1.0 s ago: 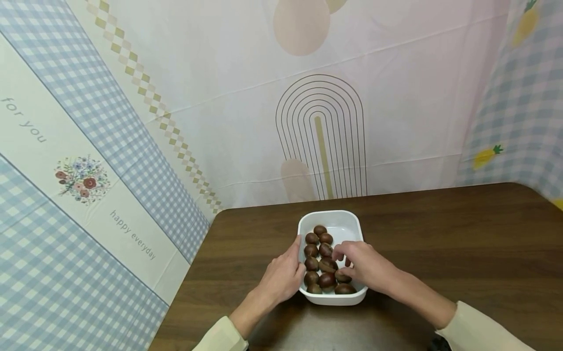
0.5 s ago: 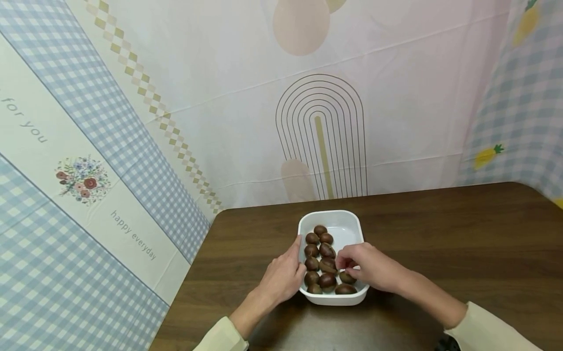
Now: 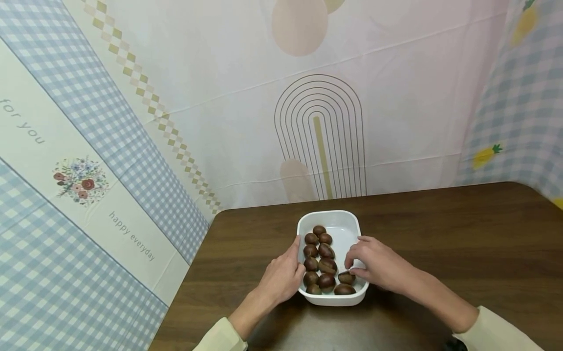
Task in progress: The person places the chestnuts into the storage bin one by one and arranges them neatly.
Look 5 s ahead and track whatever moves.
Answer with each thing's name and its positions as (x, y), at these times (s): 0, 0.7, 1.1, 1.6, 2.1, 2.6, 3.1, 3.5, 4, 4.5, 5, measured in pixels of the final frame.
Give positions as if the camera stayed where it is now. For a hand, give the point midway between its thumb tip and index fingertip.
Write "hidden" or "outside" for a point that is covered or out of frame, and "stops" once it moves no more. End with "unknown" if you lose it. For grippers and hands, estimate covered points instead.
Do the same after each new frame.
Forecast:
right hand: (351, 272) (351, 279) (348, 275) (346, 269) (346, 271) (348, 271) (344, 271) (347, 246) (372, 245) (384, 269) (384, 281)

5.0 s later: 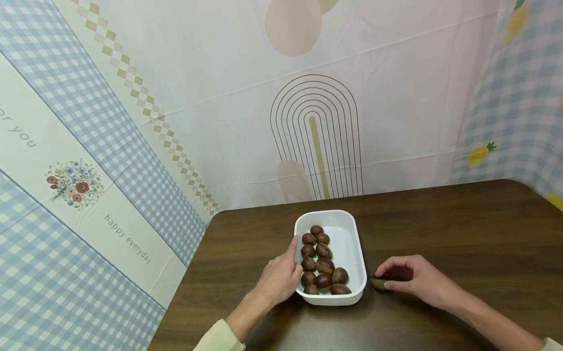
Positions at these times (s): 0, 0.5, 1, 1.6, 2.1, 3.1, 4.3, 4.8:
brown chestnut: (381, 282) (381, 283) (380, 280) (378, 253) (362, 241) (340, 251) (343, 257) (341, 260)
right hand: (381, 280) (380, 282) (380, 277) (380, 250) (363, 239) (339, 250) (334, 253) (342, 254)

